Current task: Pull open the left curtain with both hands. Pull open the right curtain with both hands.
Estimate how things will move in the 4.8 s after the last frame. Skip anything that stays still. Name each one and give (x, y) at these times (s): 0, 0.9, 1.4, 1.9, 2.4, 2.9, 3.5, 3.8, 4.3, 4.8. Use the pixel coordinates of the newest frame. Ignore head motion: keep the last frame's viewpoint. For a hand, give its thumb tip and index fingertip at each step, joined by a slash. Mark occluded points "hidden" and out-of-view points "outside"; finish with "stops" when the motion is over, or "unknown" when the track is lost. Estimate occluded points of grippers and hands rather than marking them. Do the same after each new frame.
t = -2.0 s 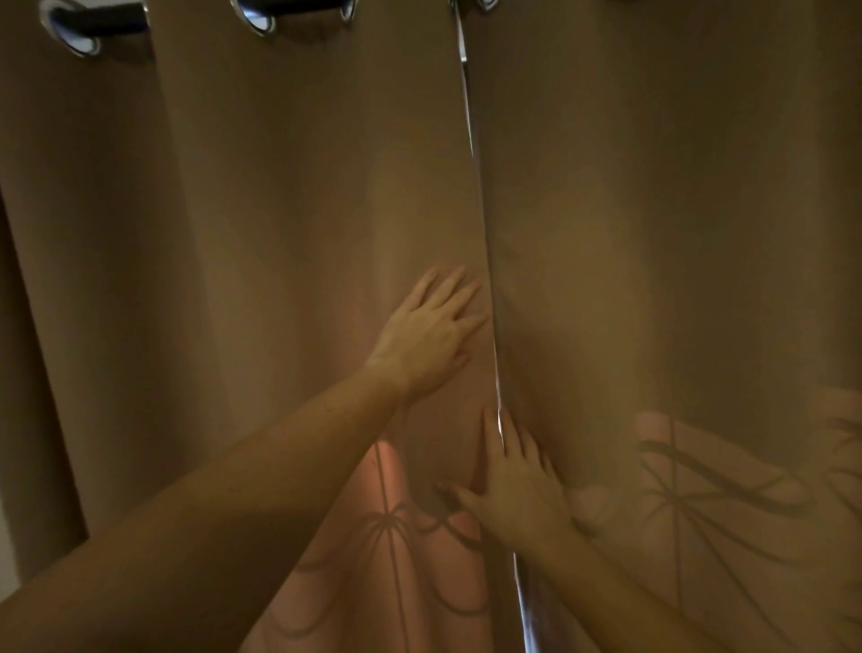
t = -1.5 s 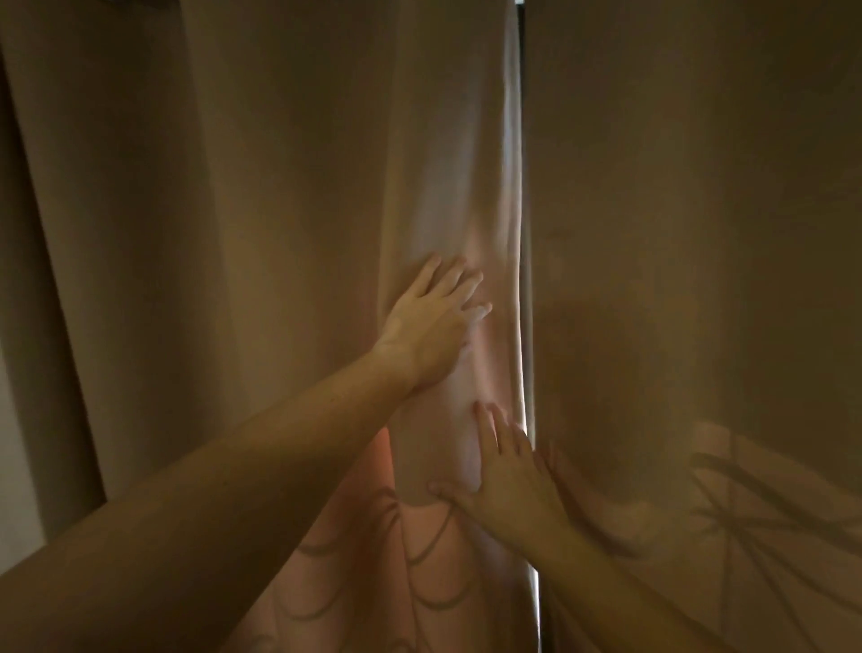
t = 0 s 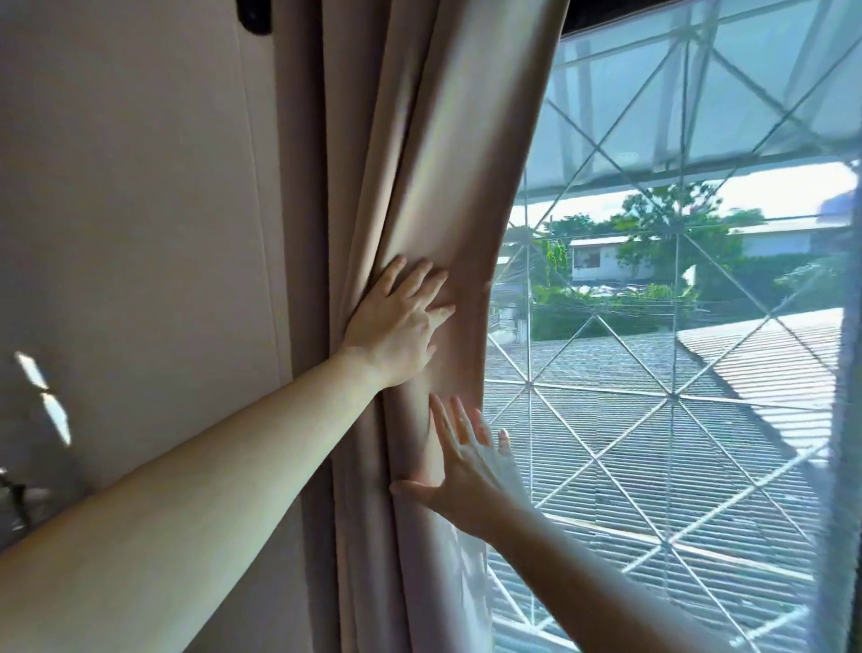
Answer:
brown curtain panel: (404, 310) (322, 311) (297, 313) (292, 322) (334, 340) (405, 367) (445, 403) stops
left hand: (438, 339)/(454, 300) (320, 342)/(336, 309) (283, 339)/(298, 309) (286, 348)/(300, 319) (346, 369)/(362, 336) (478, 370)/(490, 322) (709, 405)/(721, 330) outside outside outside
right hand: (393, 484)/(438, 392) (273, 462)/(324, 386) (236, 454)/(287, 380) (245, 467)/(290, 391) (322, 500)/(359, 417) (460, 524)/(486, 424) (688, 599)/(693, 469) (828, 637)/(825, 497) outside outside

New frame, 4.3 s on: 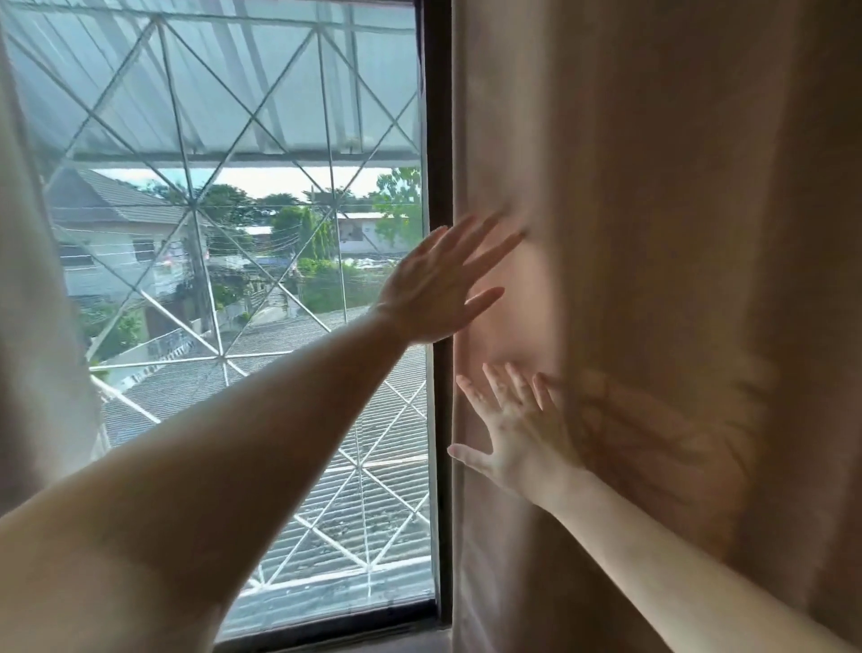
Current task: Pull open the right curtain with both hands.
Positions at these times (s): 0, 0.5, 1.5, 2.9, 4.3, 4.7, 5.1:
brown curtain panel: (660, 310) (689, 314) outside outside outside outside outside
left hand: (503, 289)/(512, 231) (542, 279)/(553, 224) (745, 278)/(746, 229) outside outside outside outside
right hand: (450, 443)/(463, 367) (484, 421)/(500, 355) (697, 404)/(695, 346) (794, 374)/(803, 337) outside outside outside

